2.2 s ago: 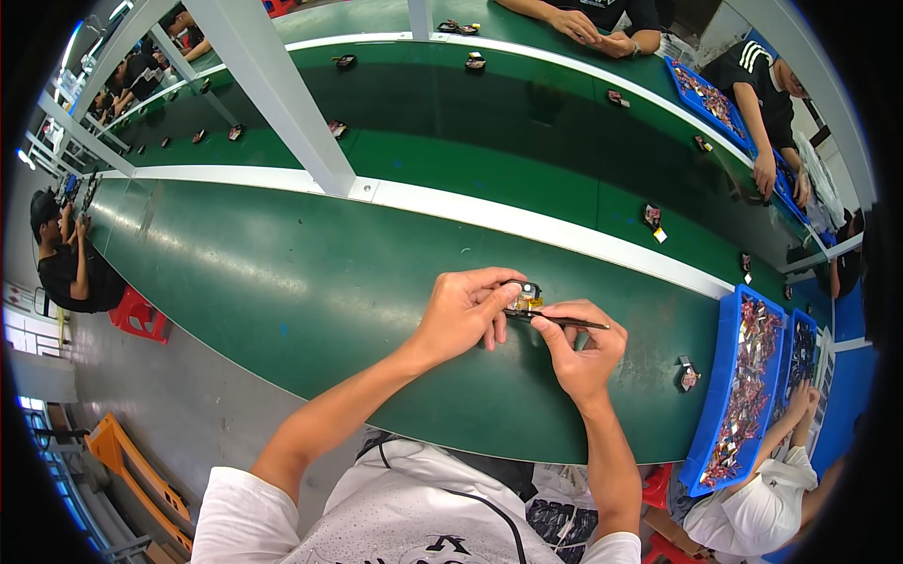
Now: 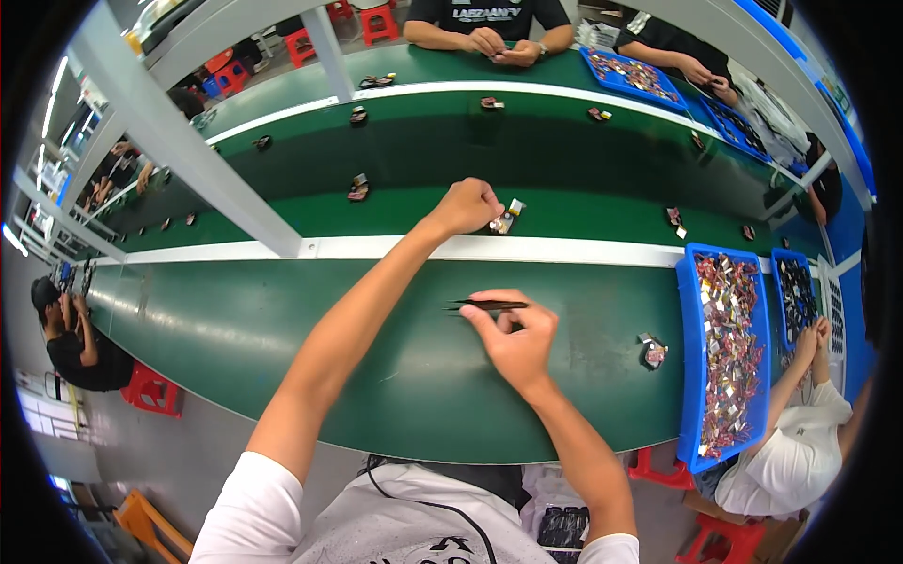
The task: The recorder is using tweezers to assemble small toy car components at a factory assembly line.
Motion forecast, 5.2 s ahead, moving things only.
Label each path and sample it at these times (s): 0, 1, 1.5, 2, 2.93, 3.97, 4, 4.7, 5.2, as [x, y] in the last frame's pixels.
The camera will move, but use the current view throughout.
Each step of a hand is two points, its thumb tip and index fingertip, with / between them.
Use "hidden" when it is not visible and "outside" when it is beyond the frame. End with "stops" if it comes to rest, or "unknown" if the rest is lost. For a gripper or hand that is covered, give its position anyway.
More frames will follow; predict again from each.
black tweezers: [490, 305] [499, 309] [497, 306] [501, 305] [496, 318] [493, 319] [492, 318] [465, 334] [554, 376]
small black toy car assembly: [505, 219] [458, 304] [458, 300] [462, 304] [470, 306] [474, 305] [474, 305] [455, 309] [400, 234]
left hand: [497, 209]/[492, 211] [446, 296]/[449, 298] [442, 295]/[447, 295] [445, 300]/[451, 297] [442, 298]/[457, 291] [442, 302]/[454, 287] [442, 302]/[454, 287] [441, 306]/[445, 299] [385, 174]/[373, 170]
right hand: [473, 308]/[483, 307] [479, 312]/[486, 307] [479, 309]/[488, 303] [481, 309]/[485, 303] [473, 317]/[478, 313] [471, 318]/[476, 311] [471, 318]/[476, 311] [453, 329]/[453, 328] [530, 373]/[545, 364]

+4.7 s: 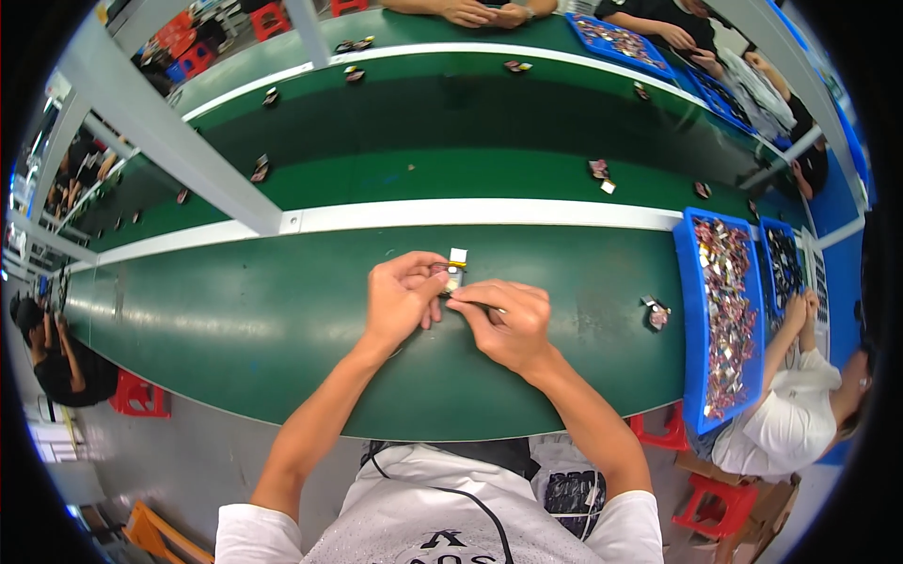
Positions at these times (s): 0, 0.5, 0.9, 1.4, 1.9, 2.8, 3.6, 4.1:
black tweezers: [477, 303] [579, 345] [698, 407] [687, 408] [680, 381] [523, 265] [526, 267] [533, 263]
small black toy car assembly: [453, 275] [389, 201] [349, 155] stops
small black toy car assembly: [656, 314] [656, 314] [656, 314] [668, 308] [621, 297] [459, 271] [466, 273] [472, 270]
left hand: [446, 274]/[448, 266] [373, 135]/[359, 131] [643, 313]/[626, 312] [657, 305]/[644, 301] [607, 292]/[594, 291] [460, 271]/[458, 268] [464, 274]/[463, 268] [469, 266]/[476, 258]
right hand: [463, 298]/[464, 297] [554, 342]/[572, 333] [693, 401]/[700, 397] [680, 403]/[689, 401] [677, 377]/[681, 372] [503, 272]/[510, 267] [504, 275]/[510, 270] [514, 269]/[519, 263]

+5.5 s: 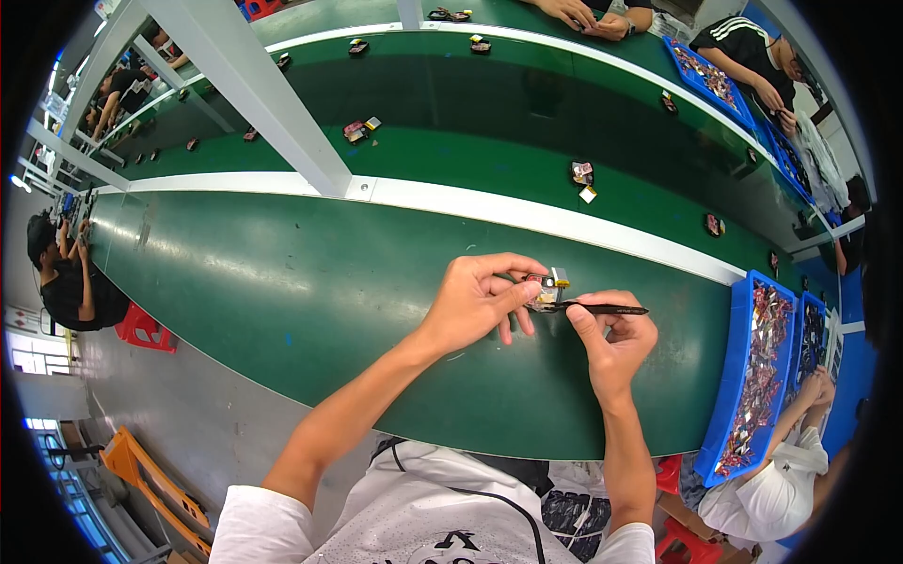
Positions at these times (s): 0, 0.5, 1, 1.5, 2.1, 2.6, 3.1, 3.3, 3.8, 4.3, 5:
black tweezers: [600, 309] [590, 320] [573, 336] [568, 327] [590, 302] [573, 306] [593, 295] [608, 286] [596, 295] [598, 292] [597, 304]
small black toy car assembly: [547, 292] [545, 292] [541, 296] [541, 295] [442, 131] [421, 129] stops
small black toy car assembly: [583, 176] [583, 176] [583, 176] [583, 176] [583, 176] [552, 170] [548, 232] [549, 280] [545, 287] [548, 289] [554, 292]
left hand: [536, 287]/[543, 274] [536, 286]/[543, 273] [537, 293]/[541, 279] [535, 292]/[535, 279] [437, 127]/[434, 122] [525, 148]/[519, 145] [510, 200]/[506, 197] [524, 251]/[527, 247] [536, 273]/[540, 264] [541, 277]/[546, 266] [539, 270]/[550, 270]
right hand: [573, 304]/[582, 301] [563, 313]/[574, 308] [553, 320]/[555, 323] [548, 317]/[553, 318] [571, 294]/[584, 290] [556, 299]/[570, 297] [572, 295]/[584, 290] [590, 287]/[599, 279] [576, 294]/[585, 289] [578, 291]/[583, 288] [571, 300]/[580, 298]

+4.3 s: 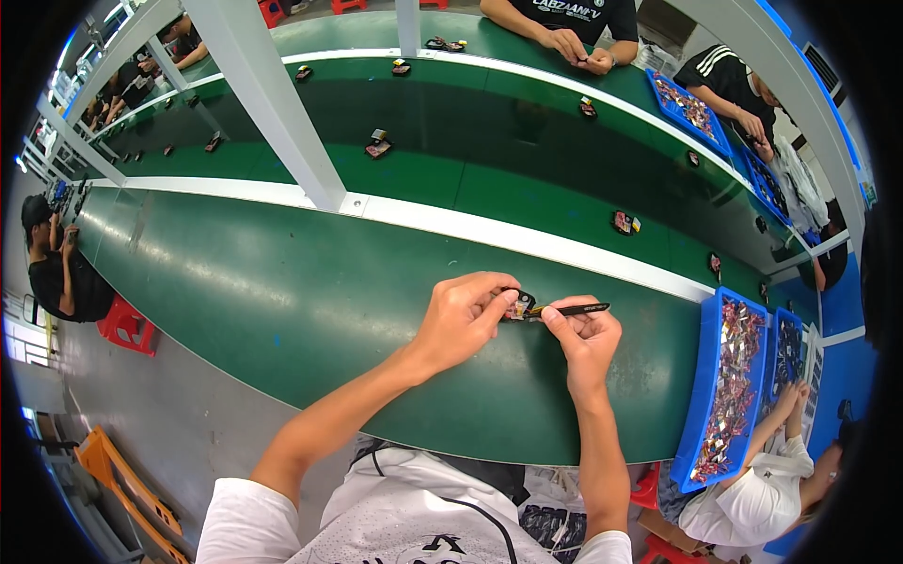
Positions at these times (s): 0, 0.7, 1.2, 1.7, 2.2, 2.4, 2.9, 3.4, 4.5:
black tweezers: [567, 310] [567, 322] [565, 324] [564, 324] [558, 324] [557, 327] [553, 337] [568, 318] [569, 311]
small black toy car assembly: [519, 306] [528, 309] [530, 306] [530, 308] [530, 306] [529, 307] [527, 309] [502, 222] [368, 151]
small black toy car assembly: [625, 223] [625, 223] [625, 223] [625, 223] [625, 223] [625, 223] [625, 223] [625, 223] [564, 258]
left hand: [510, 296]/[516, 285] [508, 289]/[519, 289] [507, 291]/[518, 286] [506, 294]/[517, 289] [509, 296]/[516, 285] [507, 296]/[514, 288] [509, 304]/[512, 293] [470, 208]/[467, 203] [508, 229]/[502, 232]
right hand: [548, 310]/[553, 307] [541, 319]/[550, 316] [538, 319]/[545, 318] [539, 319]/[547, 317] [536, 319]/[545, 314] [534, 322]/[543, 316] [524, 327]/[532, 325] [545, 312]/[560, 307] [548, 309]/[558, 303]

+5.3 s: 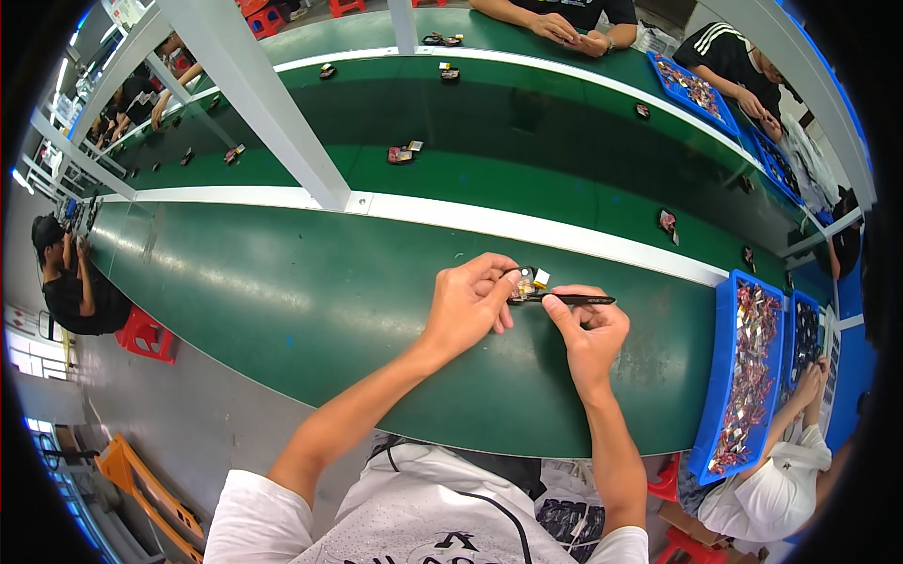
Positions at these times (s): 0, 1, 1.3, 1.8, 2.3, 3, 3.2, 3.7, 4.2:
black tweezers: [569, 299] [573, 297] [576, 300] [572, 312] [572, 308] [569, 325] [558, 331] [576, 303] [568, 309]
small black toy car assembly: [528, 283] [530, 287] [528, 292] [528, 295] [528, 293] [527, 295] [522, 296] [474, 193] [394, 156]
left hand: [514, 278]/[517, 272] [518, 280]/[525, 271] [518, 283]/[526, 276] [516, 281]/[528, 276] [518, 288]/[527, 273] [520, 290]/[525, 274] [514, 293]/[520, 281] [459, 186]/[461, 182] [579, 187]/[565, 191]
right hand: [549, 300]/[556, 293] [554, 299]/[556, 292] [551, 302]/[557, 296] [547, 307]/[555, 303] [548, 308]/[557, 300] [538, 316]/[545, 313] [531, 320]/[537, 319] [552, 299]/[564, 292] [546, 304]/[561, 295]

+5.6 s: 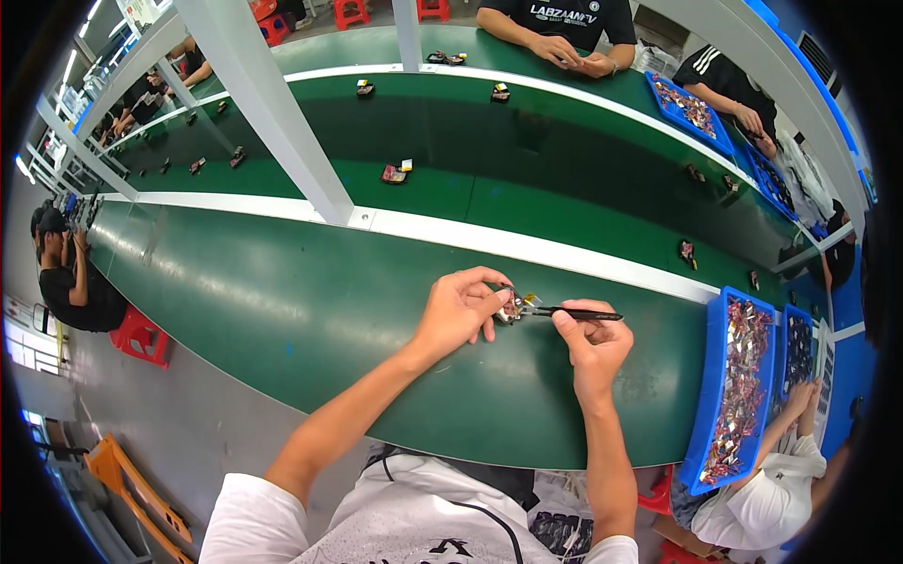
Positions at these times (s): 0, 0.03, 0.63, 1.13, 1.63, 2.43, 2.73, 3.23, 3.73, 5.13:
black tweezers: [574, 313] [571, 314] [564, 318] [562, 318] [558, 319] [563, 314] [563, 315] [566, 315] [572, 314] [568, 334]
right hand: [558, 313]/[567, 305] [556, 314]/[565, 306] [546, 317]/[554, 313] [545, 316]/[554, 311] [540, 318]/[550, 310] [545, 316]/[552, 310] [546, 314]/[552, 309] [550, 315]/[555, 310] [552, 317]/[557, 310] [545, 326]/[552, 322]

